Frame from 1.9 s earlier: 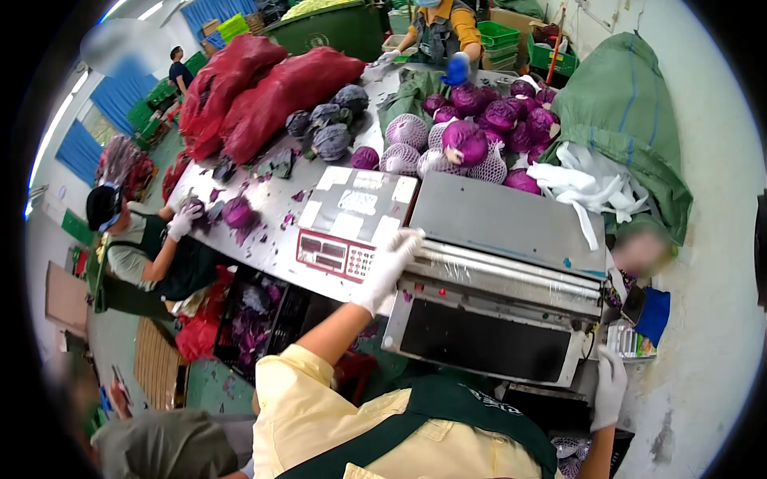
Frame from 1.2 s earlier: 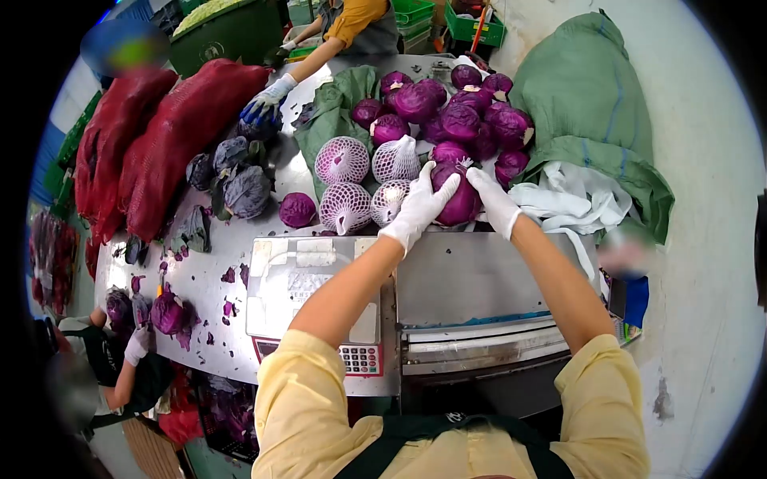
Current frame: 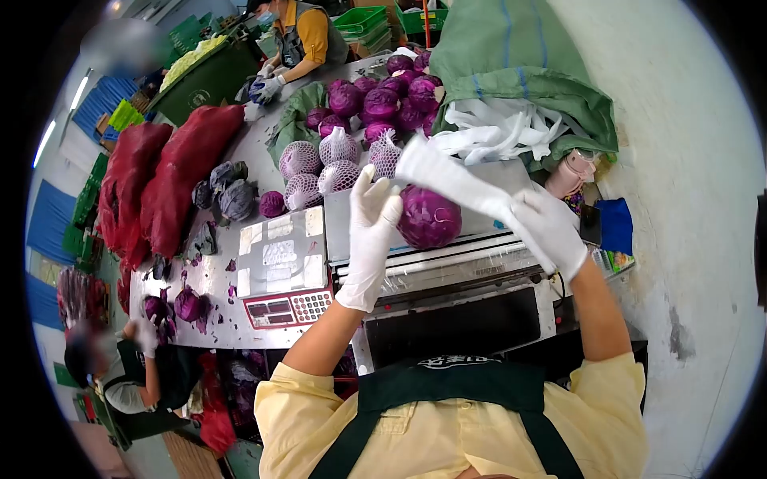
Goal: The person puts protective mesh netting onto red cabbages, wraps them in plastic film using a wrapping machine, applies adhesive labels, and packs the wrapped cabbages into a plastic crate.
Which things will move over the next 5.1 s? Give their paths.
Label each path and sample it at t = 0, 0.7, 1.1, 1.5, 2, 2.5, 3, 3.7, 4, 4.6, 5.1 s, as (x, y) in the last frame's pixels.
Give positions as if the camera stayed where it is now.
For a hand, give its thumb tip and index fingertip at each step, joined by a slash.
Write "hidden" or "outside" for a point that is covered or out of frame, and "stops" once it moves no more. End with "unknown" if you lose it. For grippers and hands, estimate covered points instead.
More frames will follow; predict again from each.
large red cabbage: (429, 216) (429, 216) (429, 216) (429, 216) (417, 260) (429, 375) (496, 395) (453, 210) (454, 206) (439, 212) (439, 212)
white foam mesh sleeve: (467, 192) (404, 379) (398, 326) (412, 236) (412, 252) (436, 386) (493, 391) (453, 211) (454, 207) (441, 213) (441, 213)
left hand: (400, 195)/(372, 171) (466, 311)/(459, 309) (436, 286)/(433, 284) (353, 205)/(348, 207) (371, 230)/(399, 232) (383, 313)/(445, 318) (438, 357)/(453, 345) (424, 177)/(434, 184) (422, 181)/(427, 190) (392, 272)/(415, 264) (385, 270)/(382, 238)
right hand: (515, 207)/(509, 216) (457, 310)/(451, 286) (468, 293)/(464, 281) (459, 216)/(457, 225) (452, 214)/(437, 221) (468, 403)/(427, 378) (532, 335)/(492, 349) (473, 167)/(460, 173) (477, 176)/(466, 181) (511, 254)/(505, 253) (523, 229)/(522, 231)

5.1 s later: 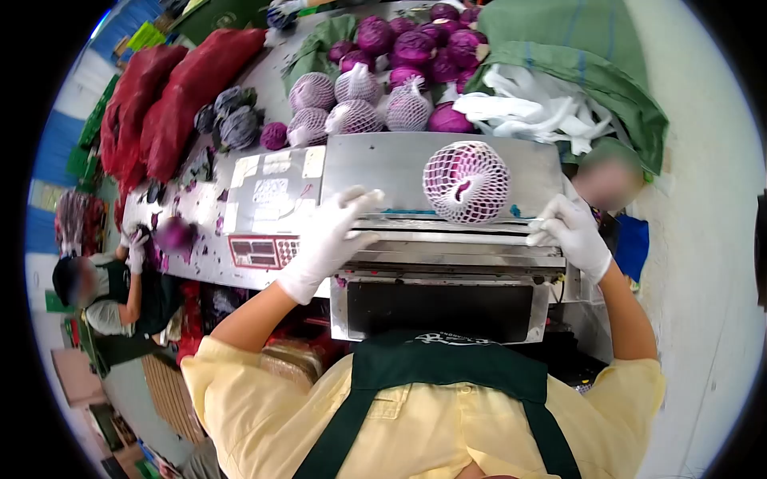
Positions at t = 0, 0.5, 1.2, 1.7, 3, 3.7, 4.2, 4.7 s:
large red cabbage: (466, 182) (466, 182) (466, 182) (466, 182) (466, 182) (459, 326) (452, 330) (451, 353)
white foam mesh sleeve: (466, 182) (466, 182) (466, 182) (466, 182) (466, 182) (461, 326) (452, 328) (450, 352)
sheet of clear plastic film: (453, 237) (450, 236) (453, 257) (439, 232) (432, 135) (448, 301) (449, 320) (448, 349)
left hand: (375, 230)/(377, 194) (389, 229)/(388, 226) (379, 238)/(370, 224) (365, 230)/(364, 229) (372, 166)/(352, 118) (430, 290)/(456, 321) (389, 330)/(396, 339) (428, 352)/(435, 353)
right hand: (545, 222)/(543, 224) (539, 233)/(538, 241) (543, 245)/(545, 249) (528, 227)/(529, 238) (530, 126)/(499, 98) (494, 327)/(474, 329) (509, 358)/(507, 352) (477, 350)/(479, 344)

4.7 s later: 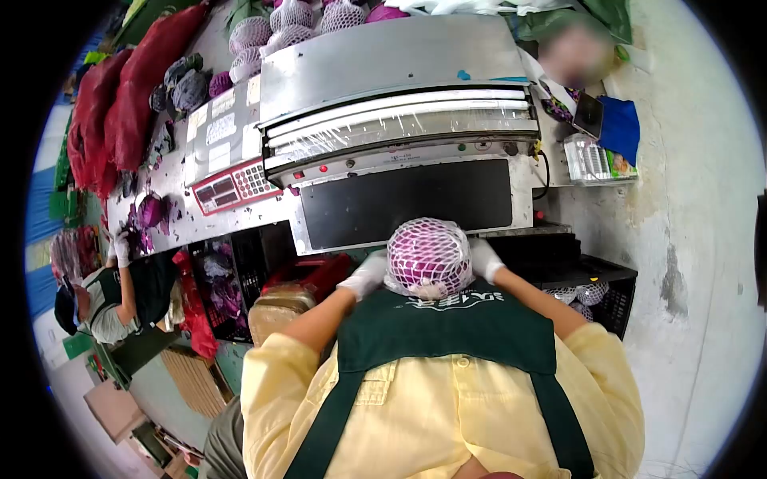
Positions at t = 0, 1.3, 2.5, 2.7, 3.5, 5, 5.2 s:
large red cabbage: (428, 257) (575, 400) (562, 344) (562, 344) (562, 344) outside hidden
white foam mesh sleeve: (428, 257) (577, 402) (562, 344) (562, 344) (562, 344) outside hidden
black folding plastic crate: (581, 293) (581, 293) (581, 293) (581, 293) (581, 293) (565, 478) outside
sheet of clear plastic film: (428, 257) (573, 399) (562, 344) (562, 344) (562, 344) outside hidden
left hand: (397, 256)/(408, 258) (602, 356)/(600, 349) (626, 313)/(643, 312) (624, 318)/(641, 315) (646, 359)/(659, 358) (688, 454)/(691, 446) outside
right hand: (458, 250)/(459, 244) (597, 410)/(595, 398) (587, 406)/(590, 405) (573, 414)/(576, 413) (583, 441)/(589, 443) outside outside

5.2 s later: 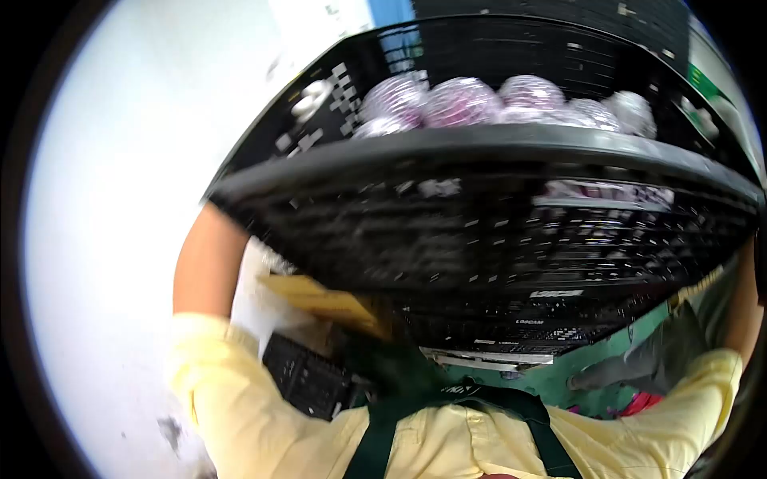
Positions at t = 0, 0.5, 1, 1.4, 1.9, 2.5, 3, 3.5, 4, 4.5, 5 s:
black folding plastic crate: (485, 180) (678, 195) hidden hidden hidden hidden hidden hidden hidden hidden hidden
black folding plastic crate: hidden hidden (371, 276) (380, 287) (376, 285) (380, 298) (400, 287) (379, 285) (373, 278) stops
left hand: (331, 67)/(336, 70) (674, 67)/(669, 69) (381, 228)/(374, 229) (353, 232)/(345, 223) (352, 235)/(350, 235) (385, 300)/(369, 304) (381, 294)/(363, 305) (330, 303)/(322, 305) (332, 344)/(324, 335) outside unknown
right hand: (676, 143)/(666, 139) (743, 290)/(742, 284) (644, 199)/(636, 188) (412, 241)/(409, 241) (378, 266)/(384, 258) (402, 280)/(403, 278) (441, 218)/(425, 216) (440, 222)/(427, 220) (438, 229)/(420, 221) (308, 425)/(295, 417) outside

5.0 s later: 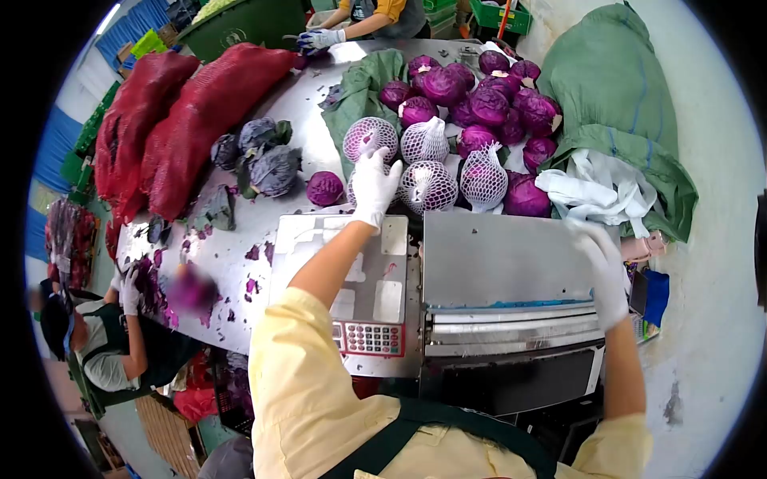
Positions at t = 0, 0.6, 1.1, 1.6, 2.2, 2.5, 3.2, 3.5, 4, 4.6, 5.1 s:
red cabbage in white netting: (428, 188) (437, 177) (565, 232) (571, 277) (587, 281) (587, 281) (587, 314) (552, 395) (555, 403) (515, 430) outside
sheet of clear plastic film: hidden hidden hidden hidden (554, 319) (561, 327) (566, 304) (532, 372) (534, 392) (512, 420) (487, 469)
left hand: (397, 166)/(382, 151) (428, 141)/(418, 159) (550, 189)/(556, 186) (569, 241)/(564, 246) (494, 331)/(528, 318) (523, 349)/(527, 342) (585, 306)/(573, 309) (552, 385)/(551, 391) (513, 425)/(517, 434) (511, 441)/(512, 430) (547, 461)/(546, 458)
right hand: (584, 241)/(573, 226) (435, 150)/(444, 150) (594, 200)/(573, 193) (607, 250)/(591, 253) (630, 318)/(619, 305) (628, 333)/(628, 333) (611, 356)/(594, 308) (581, 413)/(561, 392) (604, 395)/(598, 411) (512, 442)/(508, 444) (537, 458)/(523, 447)

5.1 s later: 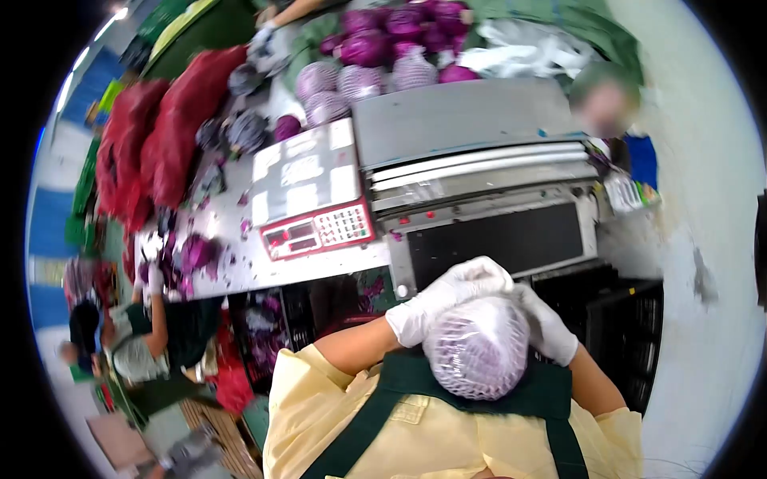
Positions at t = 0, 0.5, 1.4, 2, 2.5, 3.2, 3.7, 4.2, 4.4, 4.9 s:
red cabbage in white netting: (477, 347) (656, 306) hidden hidden hidden (648, 277) hidden hidden hidden hidden
red cabbage in white netting: (327, 108) (327, 108) (327, 108) (314, 100) (458, 100) (481, 101) (481, 101) (523, 216) (518, 238) (534, 242)
sheet of clear plastic film: (477, 347) (646, 306) hidden hidden hidden (648, 277) hidden hidden hidden hidden
sheet of clear plastic film: hidden hidden hidden hidden hidden (510, 159) (489, 72) (503, 197) (507, 221) (536, 242)
left hand: (504, 280)/(508, 284) (618, 232)/(620, 229) (285, 126)/(283, 125) (295, 91)/(303, 95) (436, 75)/(427, 86) (429, 167)/(448, 155) (466, 114)/(450, 50) (501, 178)/(519, 209) (502, 224)/(510, 232) (459, 248)/(468, 262)
right hand: (509, 300)/(493, 293) (679, 309)/(676, 289) (386, 63)/(374, 70) (300, 78)/(319, 81) (474, 68)/(462, 78) (566, 149)/(560, 147) (529, 62)/(519, 49) (561, 223)/(530, 218) (554, 250)/(530, 240) (595, 228)/(592, 245)

